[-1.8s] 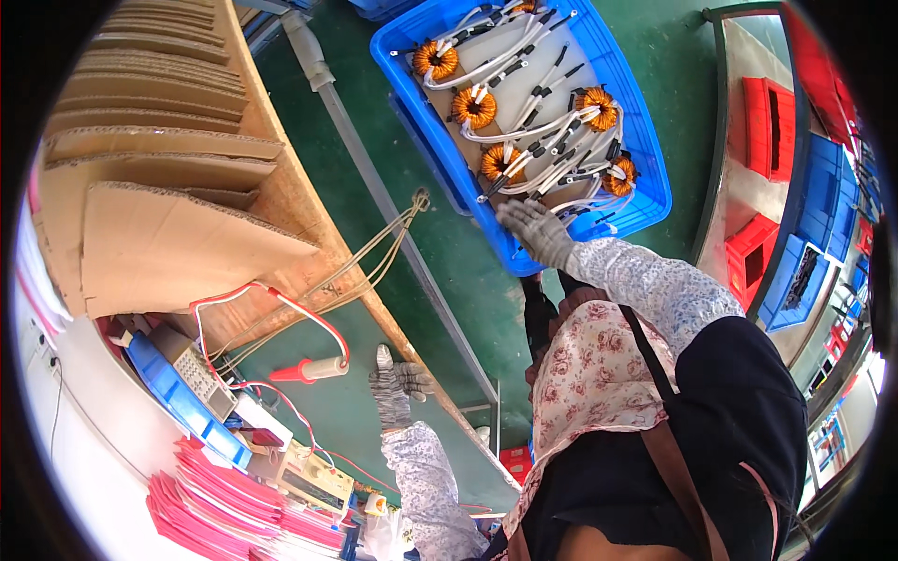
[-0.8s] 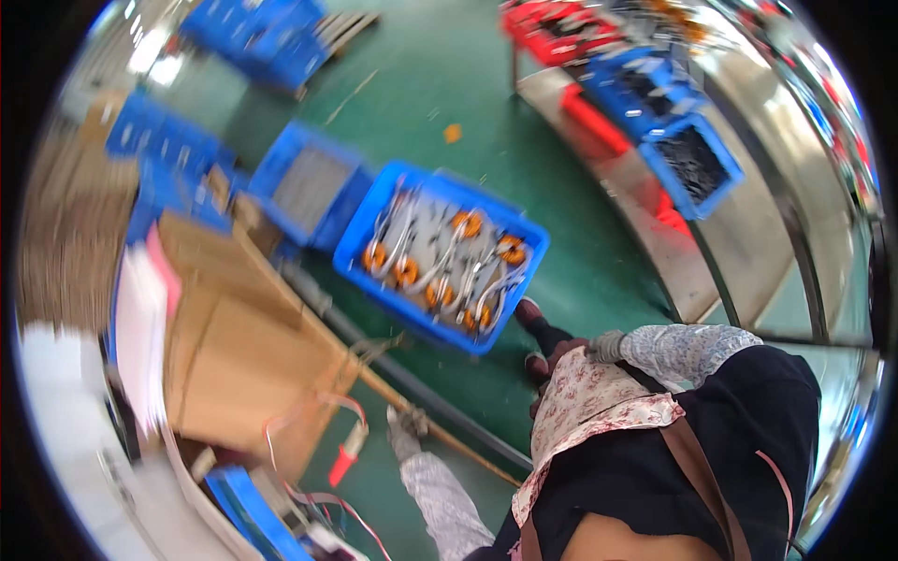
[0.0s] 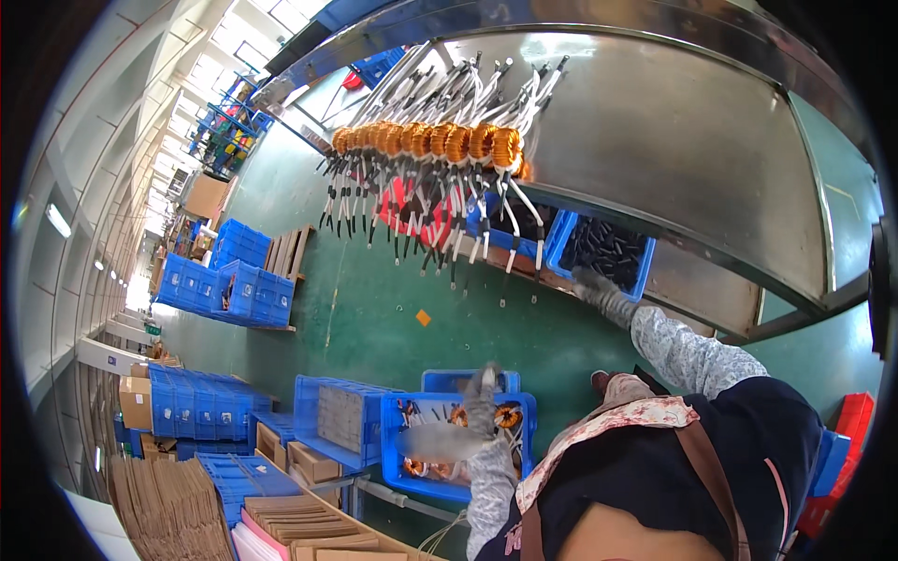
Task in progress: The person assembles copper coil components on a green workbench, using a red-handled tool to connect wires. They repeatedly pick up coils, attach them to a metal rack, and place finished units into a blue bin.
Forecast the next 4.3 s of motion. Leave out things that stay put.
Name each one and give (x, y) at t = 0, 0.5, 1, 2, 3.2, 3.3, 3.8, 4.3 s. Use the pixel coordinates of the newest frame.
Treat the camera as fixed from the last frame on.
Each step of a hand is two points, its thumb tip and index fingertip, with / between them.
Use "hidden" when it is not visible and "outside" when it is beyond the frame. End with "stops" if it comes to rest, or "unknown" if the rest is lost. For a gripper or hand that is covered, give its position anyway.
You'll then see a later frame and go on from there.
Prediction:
copper coil with white leads: (507, 147) (507, 147) (509, 145) (719, 218) (732, 435) (746, 426) (743, 468) outside
copper coil with white leads: (483, 143) (483, 143) (487, 136) (693, 189) (724, 407) (745, 392) (761, 440) outside
copper coil with white leads: (459, 143) (459, 143) (459, 144) (663, 188) (700, 418) (723, 394) (746, 425) outside
copper coil with white leads: (441, 140) (441, 140) (440, 145) (624, 185) (674, 413) (699, 377) (741, 391) outside
left hand: (483, 382)/(487, 374) (440, 240)/(441, 234) (476, 235)/(480, 237) (443, 152)/(449, 151) (723, 373)/(721, 396) (738, 362)/(731, 385) (799, 359)/(785, 374) (736, 556)/(721, 559)
right hand: (566, 298)/(564, 284) (498, 192)/(478, 196) (484, 177)/(476, 180) (685, 269)/(675, 256) (666, 492)/(673, 477) (683, 440)/(690, 428) (702, 452)/(686, 465) outside

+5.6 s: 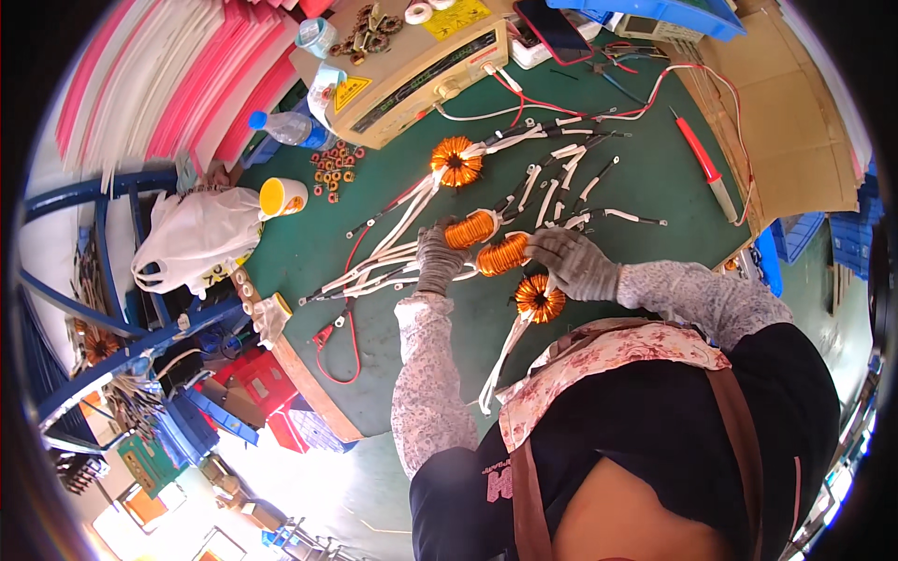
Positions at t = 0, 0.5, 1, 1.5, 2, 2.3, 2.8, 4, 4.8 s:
copper coil with white leads: (470, 229) (474, 194) stops
copper coil with white leads: (504, 254) (493, 231) (492, 222) stops
copper coil with white leads: (540, 297) (540, 297) (540, 297) (544, 301) (511, 262) (504, 248) (472, 201) stops
copper coil with white leads: hidden hidden hidden hidden hidden hidden hidden (792, 470) (764, 504)
copper coil with white leads: (808, 432) (808, 432) (808, 432) (808, 432) (808, 432) (808, 432) (808, 432) (808, 432) (769, 521)
copper coil with white leads: hidden hidden hidden hidden hidden hidden hidden (783, 486) (763, 533)
left hand: (466, 254)/(453, 223) (476, 212)/(456, 188) (467, 256)/(456, 224) (440, 260)/(419, 240) (484, 290)/(473, 276) (503, 277)/(501, 269) (525, 259)/(526, 256) (735, 312)/(731, 310) (759, 420)/(747, 420)
right hand: (549, 274)/(530, 249) (509, 244)/(510, 209) (546, 280)/(526, 253) (572, 295)/(575, 277) (540, 254)/(535, 235) (560, 233)/(561, 210) (636, 351)/(636, 340) (786, 461)/(790, 455) (744, 521)/(744, 516)

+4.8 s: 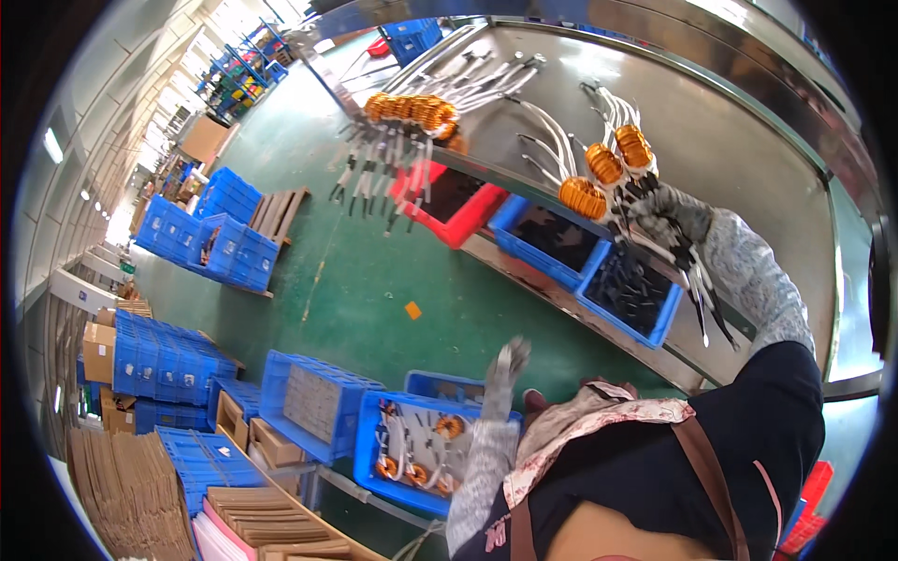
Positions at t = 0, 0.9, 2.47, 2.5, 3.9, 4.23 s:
copper coil with white leads: (582, 196) hidden outside stops
copper coil with white leads: (603, 164) hidden outside stops
copper coil with white leads: (633, 146) (630, 468) outside stops
left hand: (506, 349)/(520, 342) (583, 460)/(594, 440) outside outside outside outside
right hand: (640, 207)/(631, 209) (666, 435)/(651, 434) outside outside outside outside

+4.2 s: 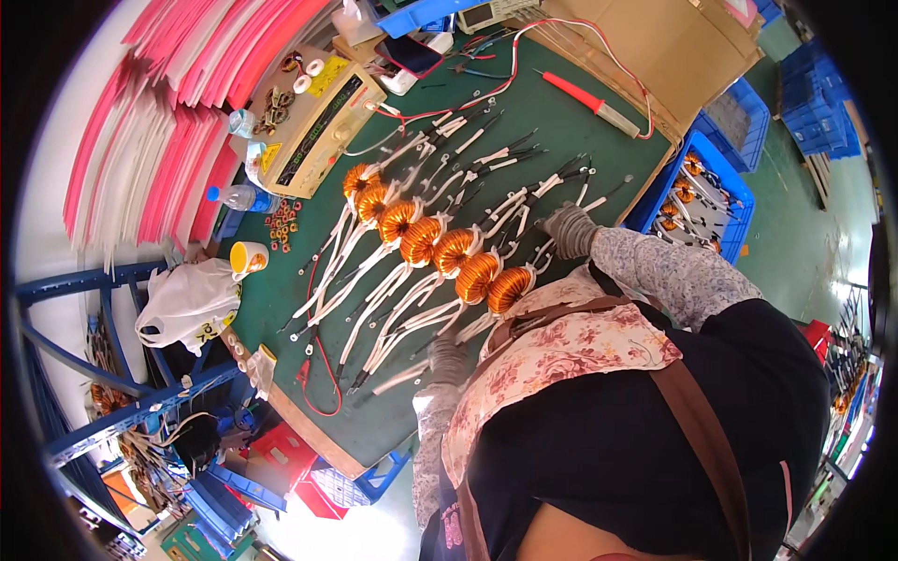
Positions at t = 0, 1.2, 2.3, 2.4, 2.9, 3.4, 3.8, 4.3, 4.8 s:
red-handled test probe: (591, 104) (587, 96) (451, 398) (460, 398) (473, 392) stops
red alligator clip with lead: (303, 372) (303, 372) (322, 364) (331, 365) (335, 417) (361, 422) stops
left hand: (464, 342)/(456, 326) (408, 400)/(384, 384) (331, 373)/(319, 359) (339, 370)/(326, 358) (342, 417)/(339, 412) (365, 421)/(361, 414) stops
right hand: (562, 244)/(550, 225) (616, 122)/(615, 106) (514, 400)/(503, 375) (517, 399)/(508, 375) (525, 394)/(510, 367) stops

